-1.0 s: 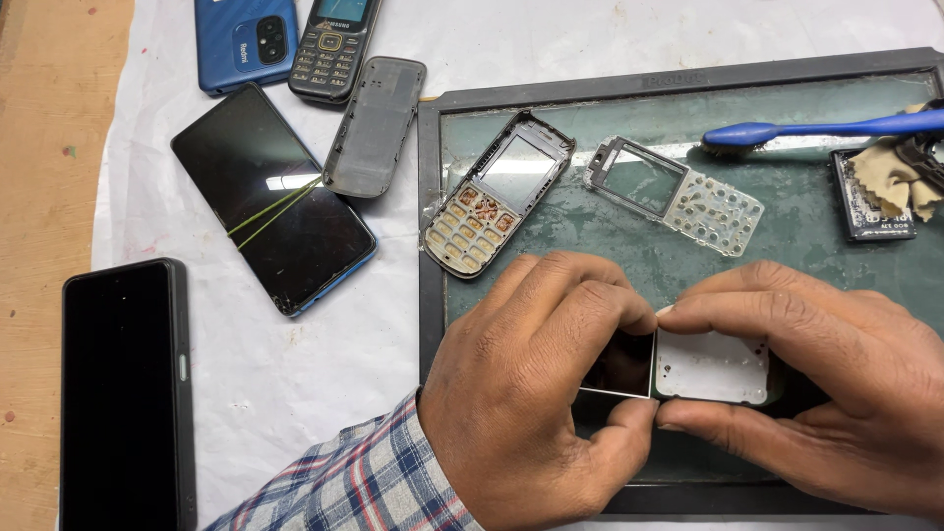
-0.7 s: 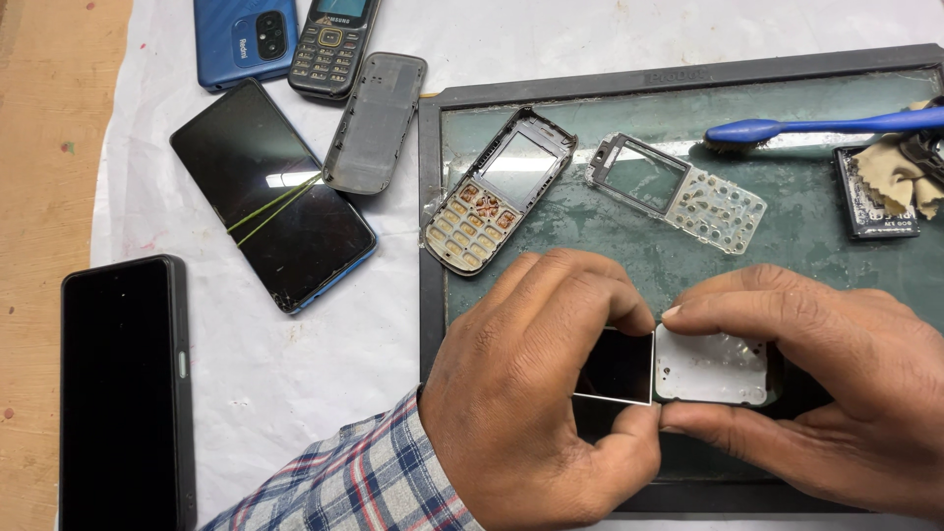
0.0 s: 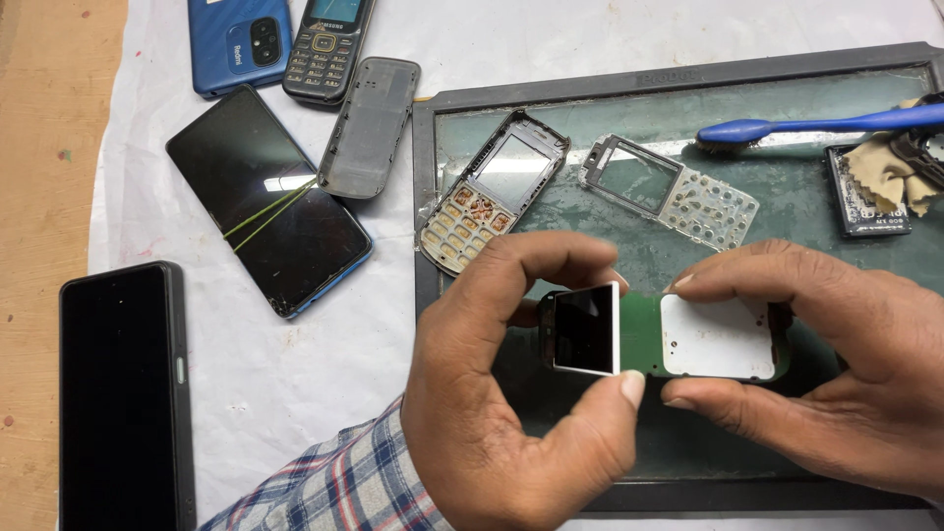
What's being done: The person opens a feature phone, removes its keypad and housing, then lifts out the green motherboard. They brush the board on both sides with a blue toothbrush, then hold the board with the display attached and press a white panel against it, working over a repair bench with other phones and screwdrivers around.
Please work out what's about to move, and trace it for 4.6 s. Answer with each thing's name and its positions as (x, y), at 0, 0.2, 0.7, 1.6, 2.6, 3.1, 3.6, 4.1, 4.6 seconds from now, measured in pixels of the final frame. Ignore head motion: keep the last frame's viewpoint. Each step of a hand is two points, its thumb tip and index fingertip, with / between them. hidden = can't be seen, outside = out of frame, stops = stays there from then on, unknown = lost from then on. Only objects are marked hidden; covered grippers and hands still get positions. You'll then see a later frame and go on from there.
green phone motherboard with attached display: (664, 335) (667, 323) (667, 312) (676, 320) (665, 354) (672, 337) stops
left hand: (615, 388)/(596, 253) (586, 372)/(581, 211) (539, 331)/(541, 195) (616, 392)/(626, 238) (630, 402)/(639, 316) (637, 395)/(630, 287) (589, 387)/(612, 275) (562, 369)/(574, 247) (555, 356)/(546, 229)
right hand: (689, 403)/(687, 287) (694, 392)/(696, 273) (700, 380)/(706, 269) (696, 386)/(701, 285) (679, 412)/(685, 304) (696, 400)/(690, 307) (697, 396)/(710, 293) (695, 401)/(726, 292) (690, 399)/(736, 288)

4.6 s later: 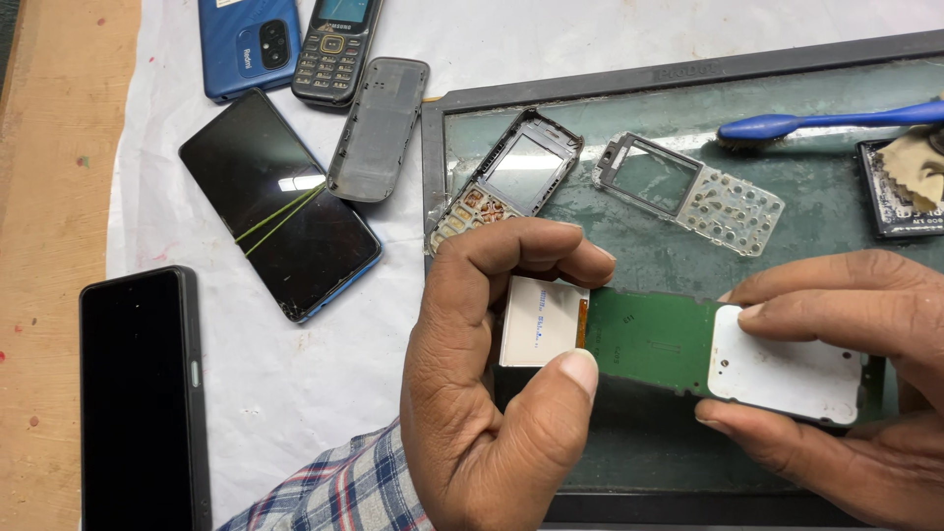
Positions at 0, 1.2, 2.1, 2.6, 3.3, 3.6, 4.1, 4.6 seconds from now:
green phone motherboard with attached display: (690, 347) (693, 338) (697, 336) (712, 293) (698, 287) stops
left hand: (565, 375)/(556, 237) (532, 335)/(537, 212) (532, 318)/(532, 210) (548, 300)/(536, 212) (565, 316)/(544, 217) (566, 328)/(552, 226) (557, 277)/(563, 237) (546, 270)/(561, 228)
right hand: (712, 414)/(764, 297) (721, 403)/(771, 298) (730, 402)/(781, 294) (747, 362)/(812, 248) (727, 355)/(767, 230) stops

